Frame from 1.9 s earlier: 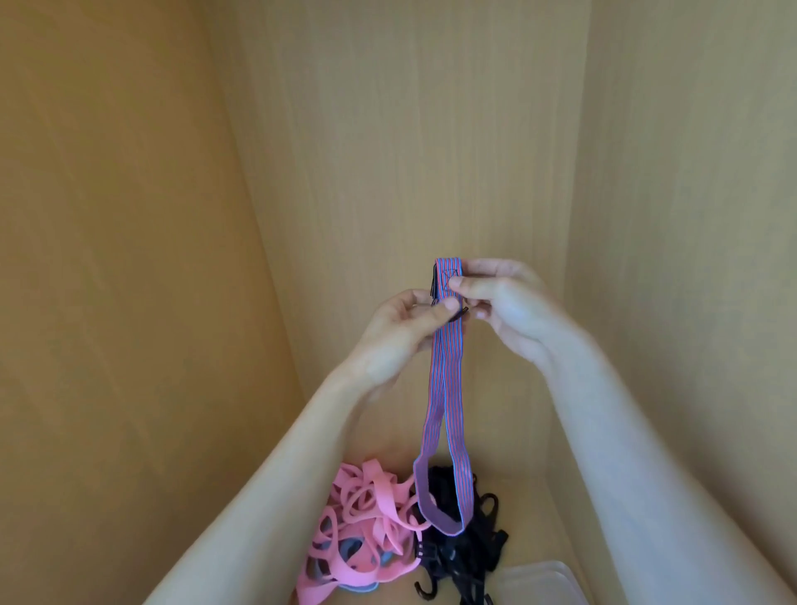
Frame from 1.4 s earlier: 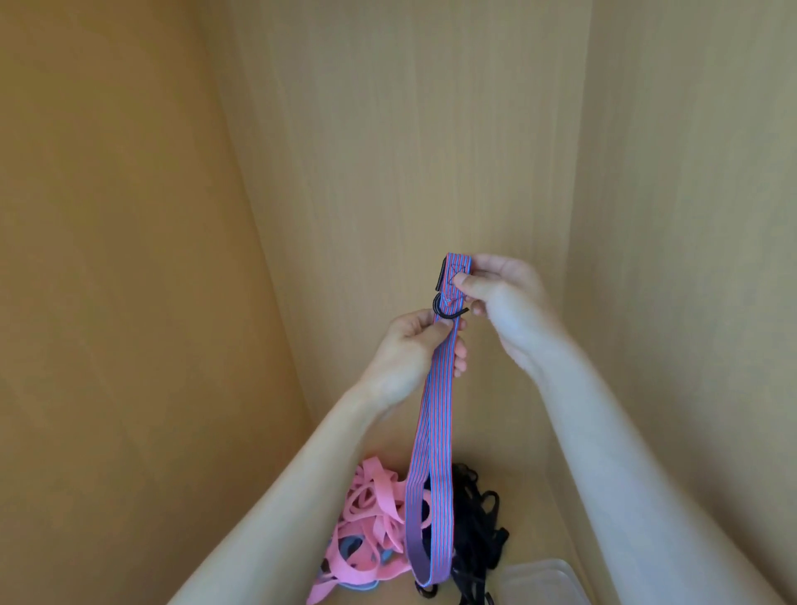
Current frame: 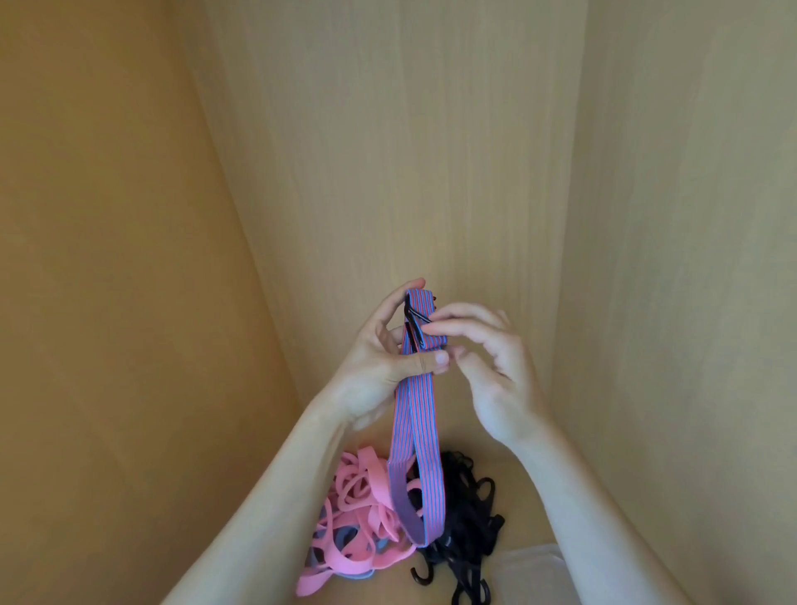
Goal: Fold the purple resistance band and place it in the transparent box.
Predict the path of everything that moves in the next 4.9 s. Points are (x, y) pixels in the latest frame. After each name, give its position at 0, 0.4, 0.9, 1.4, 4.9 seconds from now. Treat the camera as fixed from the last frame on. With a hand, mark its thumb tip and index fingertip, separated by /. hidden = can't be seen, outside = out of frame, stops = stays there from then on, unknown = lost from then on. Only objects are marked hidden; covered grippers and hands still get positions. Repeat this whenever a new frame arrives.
purple striped resistance band: (418, 393) (423, 410) (421, 410) (419, 410) hidden
left hand: (445, 366)/(431, 291) (436, 378)/(444, 312) unknown
right hand: (453, 343)/(425, 331) (435, 359)/(437, 321) unknown

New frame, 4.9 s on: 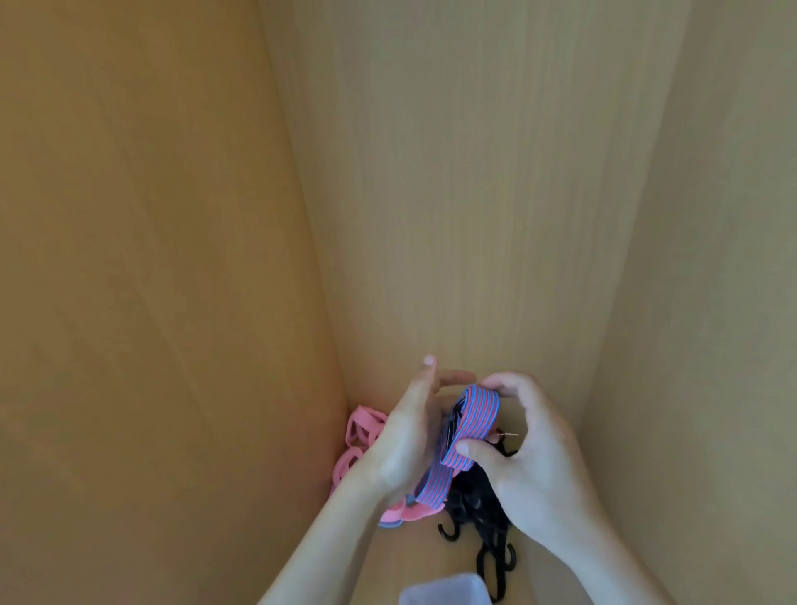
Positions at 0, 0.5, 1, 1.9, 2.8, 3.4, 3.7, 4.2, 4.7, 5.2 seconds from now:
purple striped resistance band: hidden (473, 424) (478, 421) (480, 473) (446, 518) (441, 587) (441, 590) outside outside outside
transparent plastic box: (445, 594) (445, 594) (445, 594) (445, 594) (445, 594) (445, 594) (445, 594) (445, 594) outside outside

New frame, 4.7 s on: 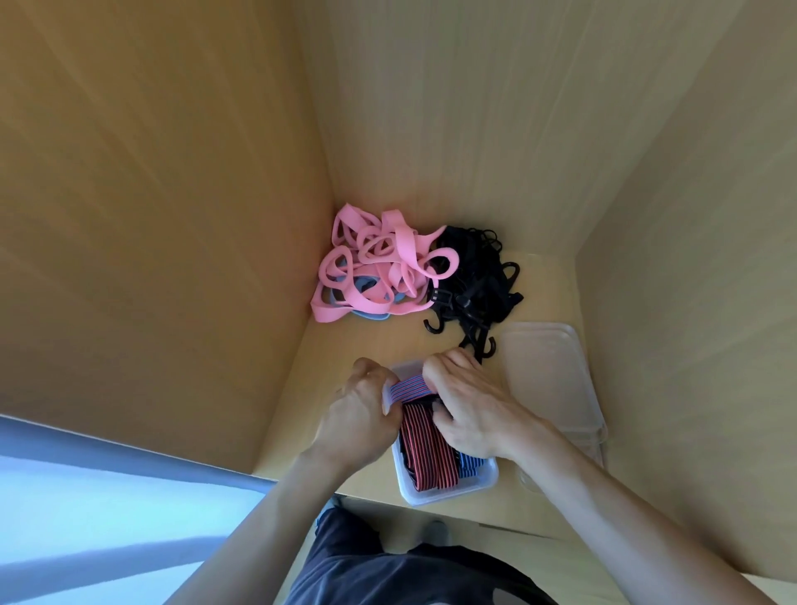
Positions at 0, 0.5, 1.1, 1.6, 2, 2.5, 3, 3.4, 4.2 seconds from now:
purple striped resistance band: (411, 389) (422, 380) (422, 378) (435, 377) (427, 381) (434, 377) stops
transparent plastic lid: (548, 377) (548, 377) (548, 377) (548, 377) (548, 377) (548, 377) (548, 377) (548, 377) (562, 386)
left hand: (395, 395)/(400, 387) (394, 394)/(395, 383) (402, 384)/(404, 372) (424, 414)/(426, 367) (420, 418)/(422, 370) (429, 434)/(432, 370) (431, 443)/(435, 373) (449, 436)/(436, 368) (483, 430)/(469, 365)
right hand: (439, 399)/(436, 391) (444, 374)/(444, 352) (439, 379)/(441, 360) (447, 373)/(441, 360) (441, 375)/(440, 360) (447, 408)/(453, 361) (444, 426)/(463, 370) (451, 421)/(465, 373) (522, 407)/(530, 413)

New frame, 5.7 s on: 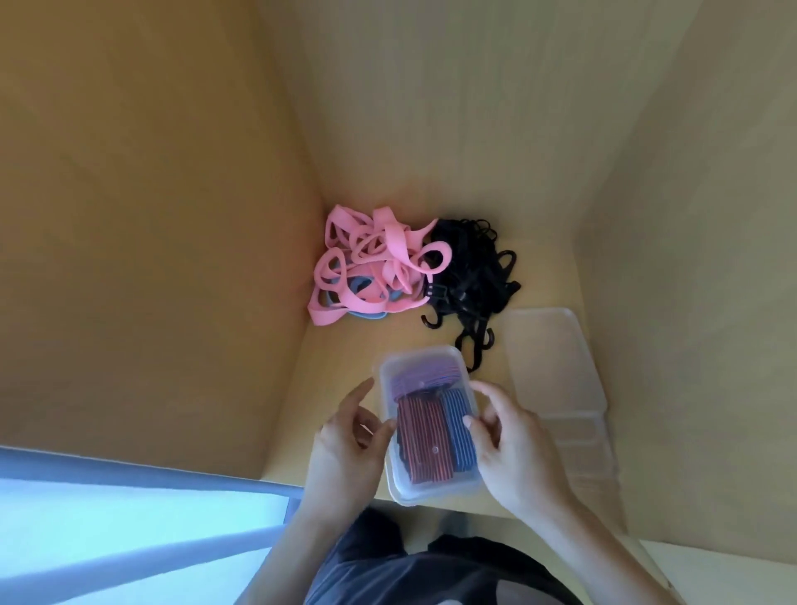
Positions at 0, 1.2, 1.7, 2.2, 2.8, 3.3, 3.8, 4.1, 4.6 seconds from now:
purple striped resistance band: (423, 375) (423, 375) (423, 375) (430, 366) (395, 399) (397, 391) (391, 408) (400, 389) (403, 382)
transparent plastic box: (432, 430) (439, 424) (439, 421) (439, 414) (424, 418) (424, 418) (418, 416) (429, 401) (434, 397)
transparent plastic lid: (430, 420) (438, 416) (437, 412) (438, 407) (426, 411) (424, 411) (420, 410) (429, 394) (436, 388)
stack of translucent plastic boxes: hidden hidden hidden hidden hidden hidden hidden (419, 435) (436, 445)
left hand: (392, 420)/(376, 378) (435, 411)/(405, 353) (439, 407)/(410, 354) (434, 402)/(400, 352) (375, 416)/(369, 391) (397, 400)/(399, 357) (365, 412)/(368, 365) (387, 441)/(384, 371) (414, 420)/(387, 353)
right hand: (465, 415)/(461, 380) (456, 414)/(459, 353) (449, 385)/(453, 336) (459, 410)/(460, 363) (435, 429)/(447, 376) (393, 458)/(424, 372) (402, 464)/(420, 366) (413, 437)/(431, 349) (417, 427)/(444, 337)

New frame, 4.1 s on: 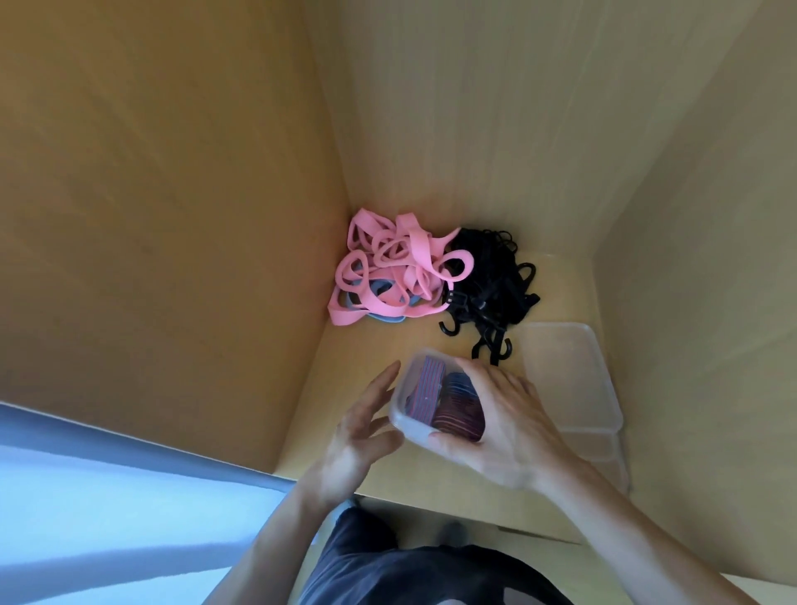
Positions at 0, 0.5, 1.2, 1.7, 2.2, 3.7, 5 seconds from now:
purple striped resistance band: (425, 389) (431, 382) (438, 373) (447, 357) (452, 357) (587, 249) (574, 254)
transparent plastic box: (448, 404) (455, 400) (464, 392) (468, 389) (478, 390) (594, 274) (577, 278)
transparent plastic lid: (451, 397) (458, 391) (469, 384) (473, 372) (485, 370) (594, 265) (579, 275)
stack of translucent plastic boxes: (430, 439) (446, 450) (454, 447) (462, 430) stops
left hand: (405, 441)/(404, 373) (434, 422)/(409, 355) (436, 415)/(414, 355) (449, 385)/(435, 334) (449, 374)/(440, 333) (518, 316)/(533, 297) (514, 326)/(530, 303)
right hand: (431, 438)/(451, 354) (437, 428)/(466, 343) (450, 419)/(473, 343) (460, 399)/(473, 335) (470, 389)/(476, 342) (592, 281)/(601, 288) (587, 335)/(588, 325)

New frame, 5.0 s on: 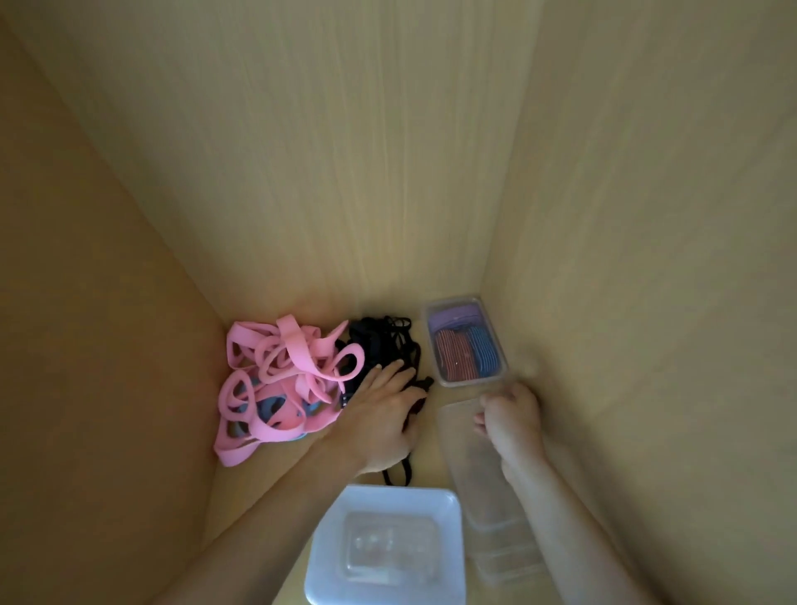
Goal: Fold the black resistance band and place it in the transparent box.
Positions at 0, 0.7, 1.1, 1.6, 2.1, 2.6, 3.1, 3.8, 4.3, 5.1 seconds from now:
black strap band with buckles: hidden (379, 405) (375, 407) (350, 312) (345, 222) (415, 92) (330, 24) outside outside outside
left hand: (417, 415)/(427, 384) (319, 511)/(334, 485) (315, 504)/(328, 480) (319, 418)/(337, 401) (352, 239)/(321, 205) (361, 116)/(358, 138) outside outside outside outside
right hand: (486, 401)/(484, 390) (370, 407)/(394, 394) (367, 418)/(380, 417) (407, 263)/(407, 275) (411, 28)/(412, 49) outside outside unknown

